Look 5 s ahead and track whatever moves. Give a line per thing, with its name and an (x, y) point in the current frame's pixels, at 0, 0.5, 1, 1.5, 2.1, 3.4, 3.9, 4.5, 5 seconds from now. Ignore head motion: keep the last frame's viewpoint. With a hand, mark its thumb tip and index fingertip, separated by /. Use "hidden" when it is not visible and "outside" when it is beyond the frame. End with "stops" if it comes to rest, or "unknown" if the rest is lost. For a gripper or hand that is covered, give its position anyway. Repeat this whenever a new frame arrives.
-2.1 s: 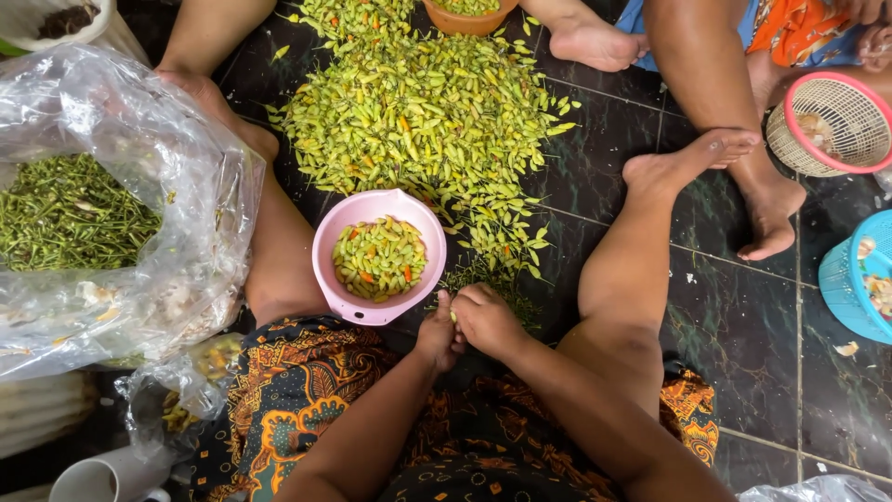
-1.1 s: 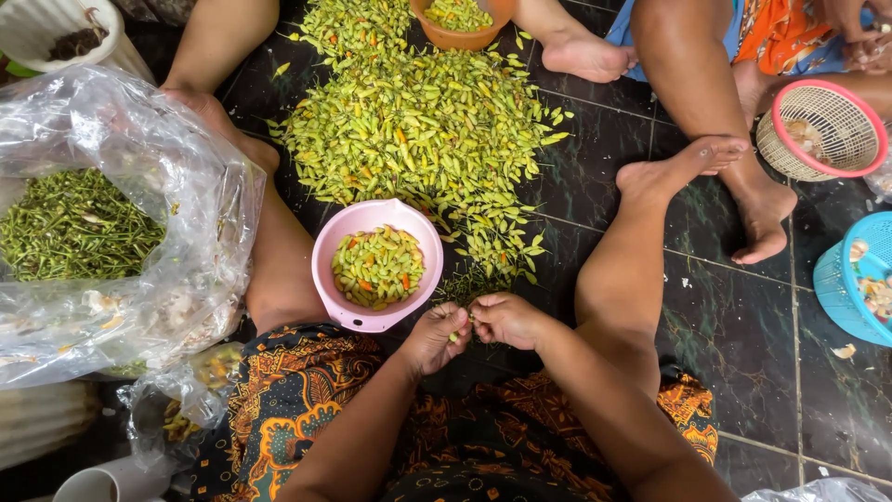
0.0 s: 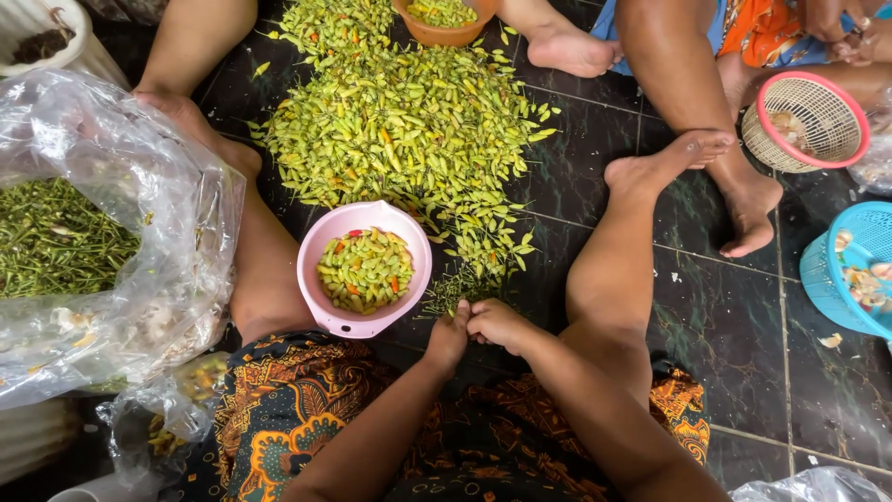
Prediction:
left hand: (464, 301)/(473, 321) (457, 306)/(465, 281) (457, 302)/(461, 307) (438, 292)/(448, 318) (441, 293)/(455, 313) (469, 317)/(469, 316) (455, 303)/(461, 308) (439, 302)/(447, 320) (431, 294)/(448, 317)
right hand: (465, 330)/(468, 330) (478, 304)/(477, 310) (494, 278)/(498, 271) (451, 319)/(455, 323) (506, 290)/(511, 293) (469, 297)/(468, 299) (498, 280)/(498, 276) (451, 312)/(454, 311) (511, 285)/(512, 286)

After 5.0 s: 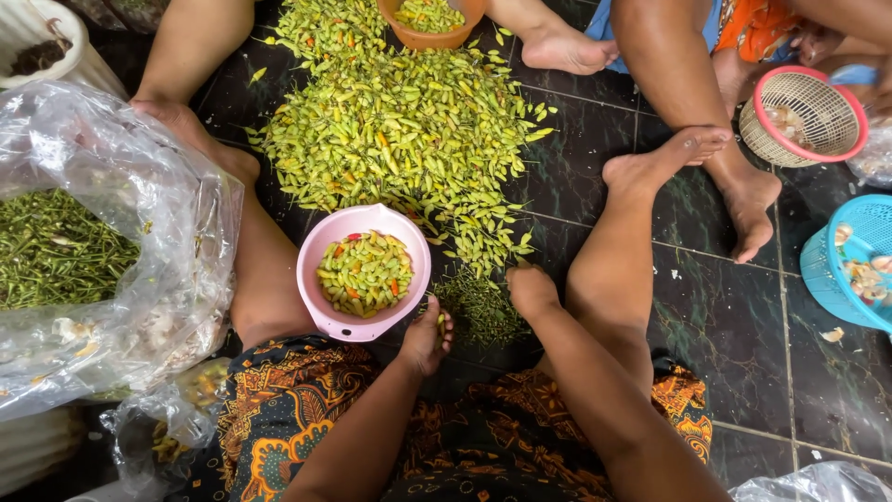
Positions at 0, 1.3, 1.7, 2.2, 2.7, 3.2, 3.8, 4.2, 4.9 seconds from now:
small green chili pepper: hidden hidden hidden hidden hidden (467, 301) (458, 322) hidden hidden
left hand: (429, 294)/(446, 316) (448, 297)/(453, 312) (449, 294)/(456, 316) (398, 258)/(379, 259) (481, 313)/(463, 313) (464, 291)/(465, 301) (456, 316)/(457, 310) (457, 310)/(458, 311) (436, 294)/(435, 298)
right hand: (508, 283)/(510, 284) (467, 294)/(468, 290) (462, 297)/(461, 297) (496, 264)/(501, 266) (487, 267)/(492, 262) (476, 305)/(474, 305) (483, 266)/(490, 265) (478, 269)/(485, 268) (228, 386)/(216, 376)

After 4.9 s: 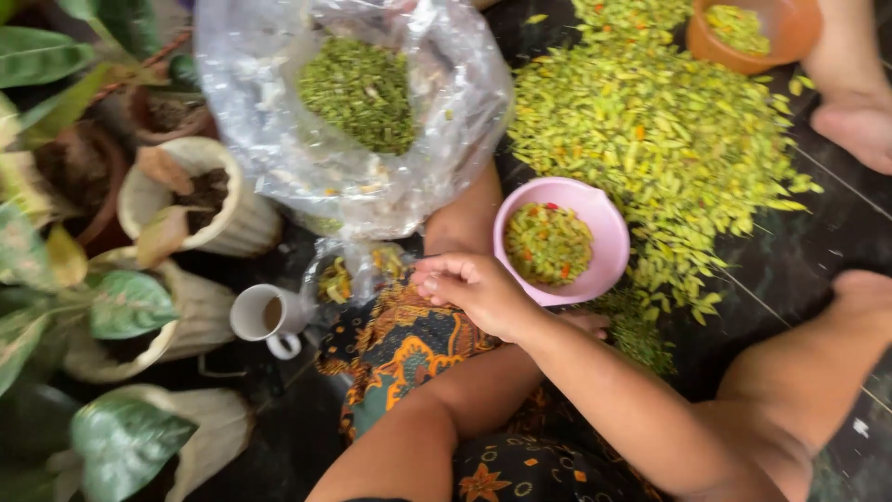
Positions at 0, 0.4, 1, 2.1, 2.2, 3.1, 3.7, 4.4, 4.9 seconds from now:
left hand: (583, 306)/(576, 308) (605, 331)/(601, 335) (611, 341)/(609, 345) (591, 318)/(591, 323) (590, 320)/(590, 325) (610, 323)/(606, 336) (622, 327)/(618, 330) (602, 315)/(604, 325) (614, 333)/(615, 337)
right hand: (429, 283)/(418, 270) (664, 291)/(663, 282) (675, 316)/(677, 315) (621, 341)/(624, 340) (609, 342)/(615, 336) (649, 336)/(647, 334) (642, 344)/(646, 338) (620, 351)/(624, 338) (665, 346)/(660, 338)

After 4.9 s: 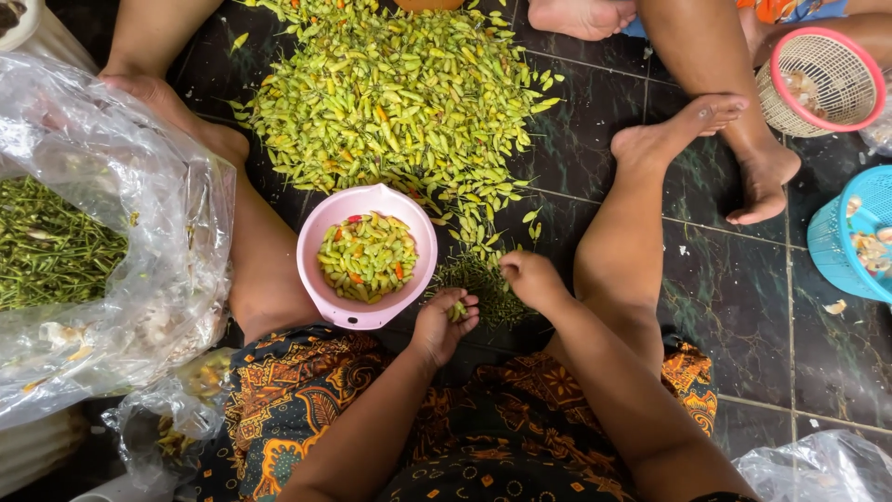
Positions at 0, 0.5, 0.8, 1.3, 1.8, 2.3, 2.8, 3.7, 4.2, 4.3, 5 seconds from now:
small green chili pepper: hidden (493, 255) (463, 296) hidden hidden hidden hidden hidden hidden hidden hidden
left hand: (458, 290)/(462, 291) (449, 258)/(440, 246) (455, 274)/(475, 288) (455, 283)/(463, 274) (454, 285)/(455, 283) (460, 290)/(461, 294) (458, 288)/(465, 285) (465, 284)/(461, 290) (452, 275)/(467, 284) (454, 273)/(467, 283) (434, 267)/(443, 293)
right hand: (503, 275)/(497, 269) (501, 270)/(495, 269) (468, 307)/(465, 308) (490, 237)/(491, 244) (467, 290)/(462, 289) (489, 267)/(488, 265) (526, 246)/(517, 237) (470, 276)/(473, 295) (529, 260)/(541, 259) (504, 268)/(510, 268) (483, 281)/(479, 287)

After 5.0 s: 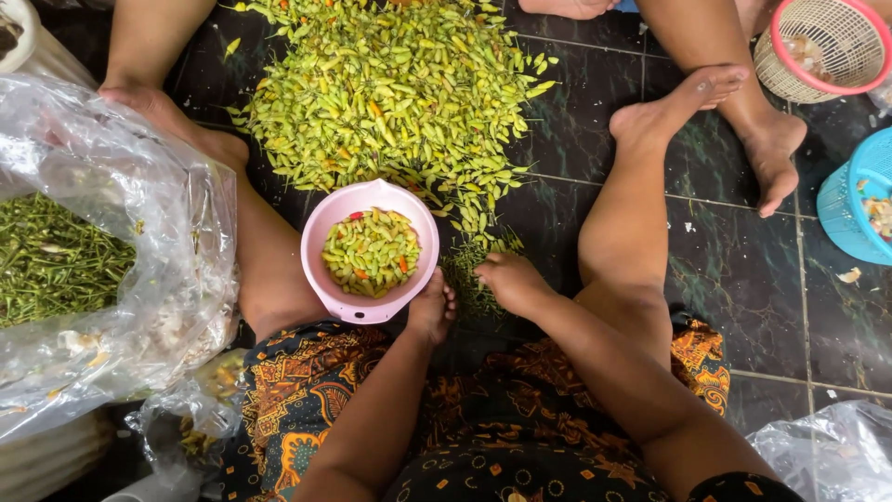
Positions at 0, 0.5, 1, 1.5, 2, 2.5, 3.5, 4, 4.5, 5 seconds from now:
small green chili pepper: hidden hidden hidden hidden hidden hidden (462, 271) (464, 291) hidden hidden
left hand: (432, 264)/(442, 289) (439, 269)/(448, 287) (445, 274)/(455, 298) (442, 266)/(460, 297) (451, 269)/(457, 287) (418, 243)/(396, 231) (464, 275)/(458, 273) (454, 273)/(461, 280) (466, 283)/(475, 283) (467, 272)/(471, 275)
right hand: (481, 275)/(478, 281) (473, 286)/(472, 279) (456, 292)/(458, 296) (514, 243)/(518, 242) (457, 283)/(459, 285) (487, 220)/(502, 217) (477, 276)/(477, 273) (480, 261)/(476, 263) (446, 180)/(444, 177) (488, 202)/(481, 195)

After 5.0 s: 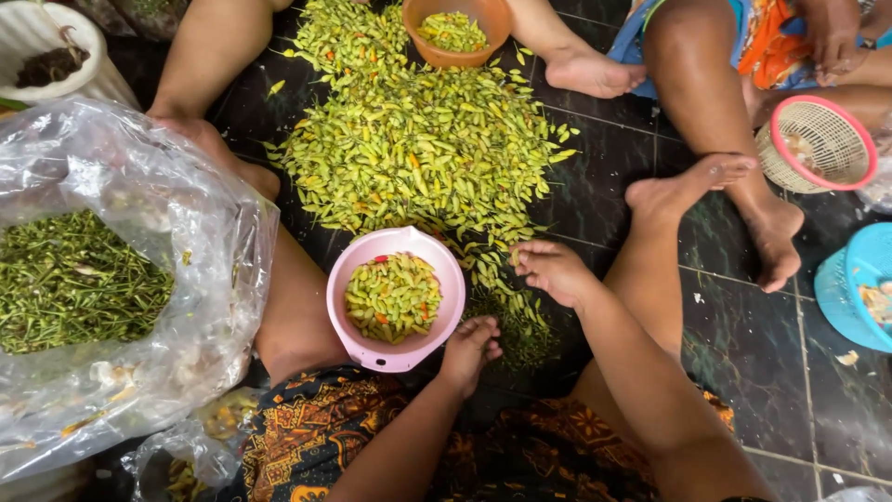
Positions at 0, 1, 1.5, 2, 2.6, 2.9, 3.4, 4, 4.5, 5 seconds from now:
left hand: (492, 323)/(495, 326) (491, 338)/(490, 333) (487, 334)/(496, 333) (499, 323)/(498, 324) (495, 338)/(492, 339) (488, 342)/(484, 336) (458, 319)/(472, 349) (486, 320)/(496, 340) (509, 340)/(502, 342) (487, 328)/(490, 330)
right hand: (520, 256)/(512, 249) (509, 320)/(518, 329) (474, 226)/(471, 218) (511, 310)/(507, 300) (512, 344)/(519, 352) (529, 312)/(533, 307) (477, 369)/(477, 365) (552, 323)/(558, 319) (515, 344)/(518, 350) (536, 311)/(539, 314)

